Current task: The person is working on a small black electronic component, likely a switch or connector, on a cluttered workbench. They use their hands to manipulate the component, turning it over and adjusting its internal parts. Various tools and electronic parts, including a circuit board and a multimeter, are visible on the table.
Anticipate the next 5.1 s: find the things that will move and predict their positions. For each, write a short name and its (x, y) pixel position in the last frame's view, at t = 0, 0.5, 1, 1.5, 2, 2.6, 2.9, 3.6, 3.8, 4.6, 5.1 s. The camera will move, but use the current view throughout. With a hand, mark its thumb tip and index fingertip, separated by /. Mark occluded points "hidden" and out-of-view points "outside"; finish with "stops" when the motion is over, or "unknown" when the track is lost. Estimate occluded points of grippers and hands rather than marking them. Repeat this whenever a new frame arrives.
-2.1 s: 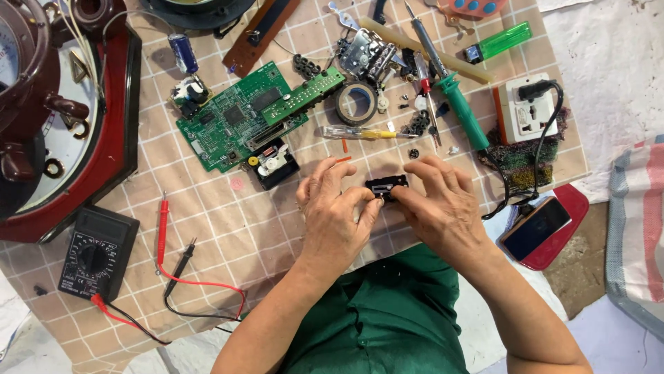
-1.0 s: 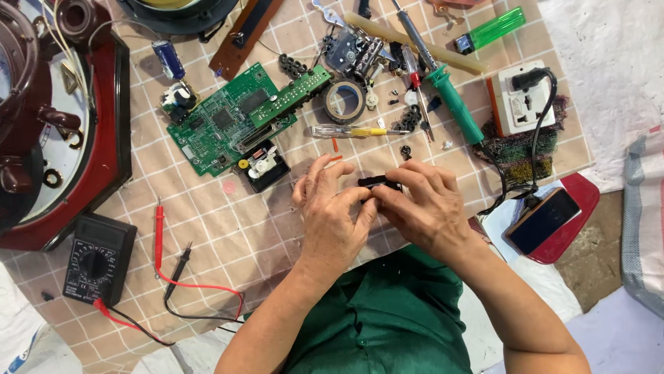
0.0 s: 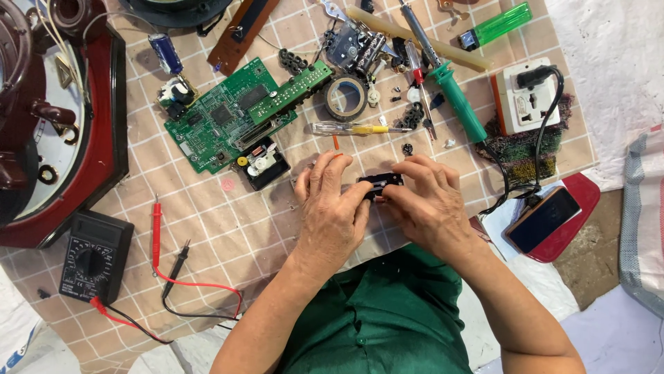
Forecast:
small copper coil: (378, 198) (388, 196) (390, 196) (390, 197) (391, 198) (383, 195) (375, 195) (381, 199) (385, 196) (376, 199) (377, 199)
U-shaped metal plate: (380, 184) (384, 184) (383, 186) hidden hidden hidden hidden hidden hidden (410, 161) (411, 161)
left hand: (368, 200)/(367, 189) (370, 188)/(367, 189) (371, 196)/(368, 187) (374, 191)/(374, 185) (376, 177)/(372, 189) (367, 180)/(360, 191) (353, 182)/(350, 191) (374, 196)/(373, 200) (377, 193)/(377, 190) (369, 207)/(364, 178) (376, 204)/(368, 194)
right hand: (382, 199)/(386, 193) (393, 195)/(395, 190) (395, 195)/(395, 190) (393, 197)/(393, 190) (394, 198)/(395, 189) (386, 195)/(387, 189) (378, 195)/(382, 190) (382, 206)/(380, 192) (394, 199)/(388, 192) (390, 202)/(389, 192) (395, 203)/(400, 172)

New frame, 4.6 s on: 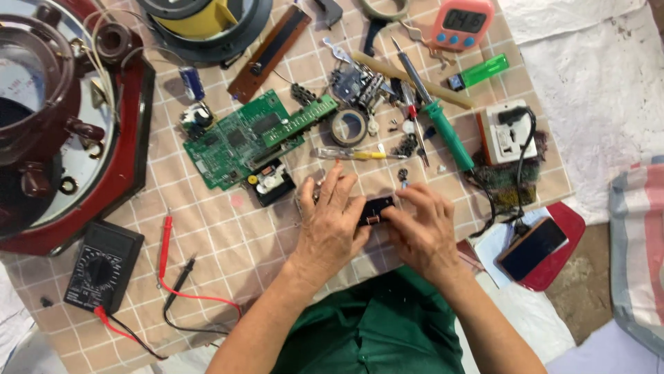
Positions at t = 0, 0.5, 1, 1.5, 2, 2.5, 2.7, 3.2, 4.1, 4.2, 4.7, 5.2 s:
small copper coil: (372, 219) (374, 219) (383, 217) (384, 215) (382, 216) (378, 216) (382, 216) (386, 217) (387, 220) (386, 221) (384, 222) hidden
left hand: (366, 227)/(362, 200) (373, 224)/(366, 215) (386, 220)/(378, 218) (387, 217)/(381, 217) (387, 220)/(378, 218) (379, 217)/(375, 212) (384, 219)/(380, 215) (387, 221)/(382, 219) stops
right hand: (386, 222)/(385, 213) (390, 224)/(395, 196) stops

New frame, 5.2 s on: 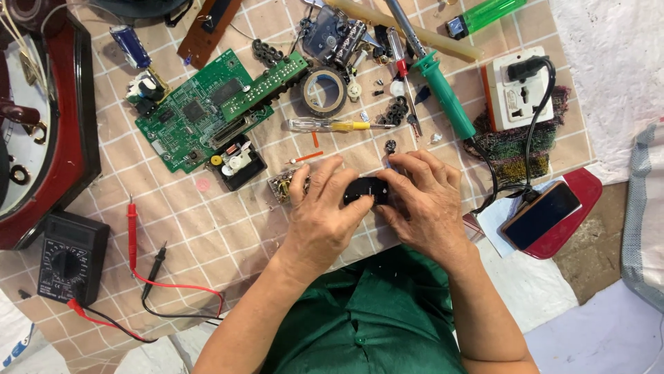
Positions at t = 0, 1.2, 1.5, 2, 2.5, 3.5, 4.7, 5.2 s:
black plastic housing: (366, 191) (371, 191) (374, 197) (354, 199) (352, 199) (356, 195) (330, 206) (332, 208)
small copper coil: hidden (373, 200) (376, 205) (359, 207) (359, 205) (361, 203) (334, 215) (340, 219)
U-shaped metal plate: hidden hidden hidden hidden hidden hidden (400, 179) (346, 217)
left hand: (371, 206)/(369, 201) (372, 203)/(374, 195) (347, 211)/(323, 175) (354, 203)/(353, 177) (356, 201)/(353, 175) (361, 200)/(355, 175) (324, 212)/(330, 184) (340, 225)/(331, 187)
right hand: (375, 205)/(378, 172) (374, 204)/(377, 173) (380, 213)/(382, 179) (365, 213)/(364, 182) (364, 211)/(362, 177) (363, 206)/(361, 175) (415, 178)/(406, 174) (353, 210)/(353, 210)

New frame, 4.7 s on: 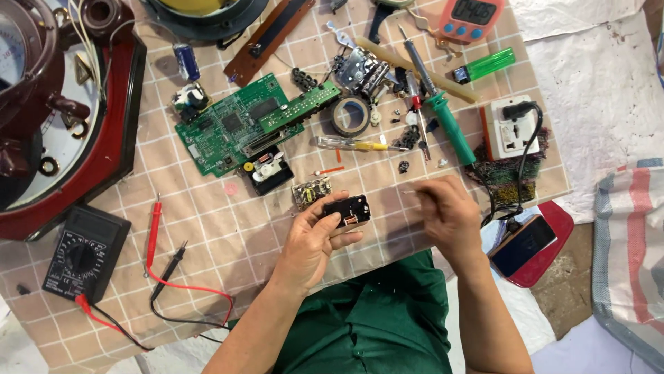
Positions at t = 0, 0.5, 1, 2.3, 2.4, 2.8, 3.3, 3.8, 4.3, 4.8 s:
U-shaped metal plate: (409, 191) (365, 219) (354, 217) (356, 218) (355, 218) (360, 218) (379, 186) (379, 190) (381, 197) (380, 189)
left hand: (342, 215)/(347, 192) (356, 227)/(348, 194) (357, 228)/(349, 194) (352, 228)/(346, 195) stops
right hand: (422, 191)/(414, 187) (373, 211)/(372, 211) (363, 213)/(365, 213) (365, 216)/(367, 215) (364, 216)/(365, 215) (367, 212)/(368, 213) (389, 187)/(383, 187) (402, 184)/(398, 178) (391, 193)/(386, 192) (389, 188)/(384, 185)

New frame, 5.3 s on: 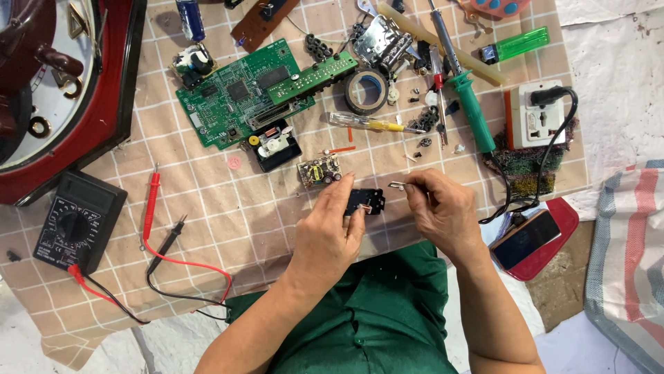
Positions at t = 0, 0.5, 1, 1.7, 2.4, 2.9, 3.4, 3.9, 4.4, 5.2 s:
U-shaped metal plate: (397, 186) (384, 221) (401, 202) (399, 194) (392, 191) (390, 193) (388, 197) (385, 198) stops
left hand: (360, 208)/(353, 172) (385, 224)/(379, 229) (333, 214)/(338, 207) (302, 200)/(303, 192) (360, 215)/(354, 203) (360, 211)/(358, 208) (363, 214)/(359, 207) (359, 207)/(358, 208) (368, 210)/(364, 209) (368, 223)/(364, 210)
right hand: (407, 182)/(402, 183) (388, 220)/(383, 220) (409, 204)/(405, 204) (410, 193)/(409, 196) (398, 192)/(397, 192) (397, 193)/(395, 192) (394, 198)/(393, 194) (391, 199)/(388, 196) stops

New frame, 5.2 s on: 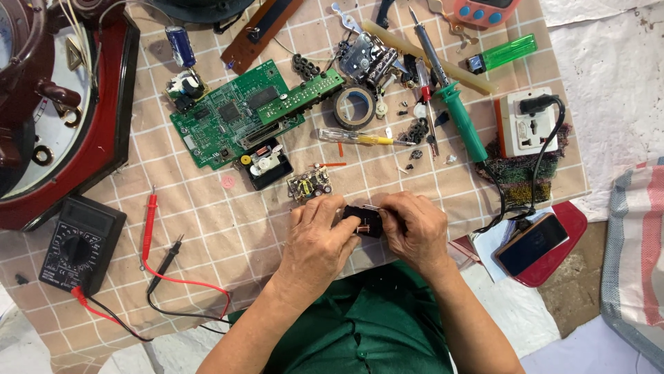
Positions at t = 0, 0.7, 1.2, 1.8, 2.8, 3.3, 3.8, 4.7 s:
black plastic housing: (362, 220) (361, 221) (365, 223) (366, 217) (357, 218) (354, 232) (356, 239) (364, 234)
small copper coil: (362, 229) (362, 230) (361, 230) (365, 226) (356, 227) (361, 242) (364, 244) (367, 243)
U-shaped metal plate: (371, 208) (372, 208) (385, 214) (373, 217) (363, 218) (365, 231) (371, 237) (370, 236)
left hand: (360, 237)/(354, 225) (365, 230)/(363, 227) (355, 234)/(357, 207) (357, 225)/(353, 205) (353, 225)/(341, 204) (360, 240)/(356, 209) (362, 240)/(364, 225) (360, 241)/(367, 225)
right hand: (379, 208)/(377, 206) (379, 207)/(376, 203) (393, 213)/(389, 211) (383, 214)/(384, 215) (376, 236)/(369, 194) (368, 248)/(364, 211) (381, 242)/(367, 219) (385, 232)/(378, 229)

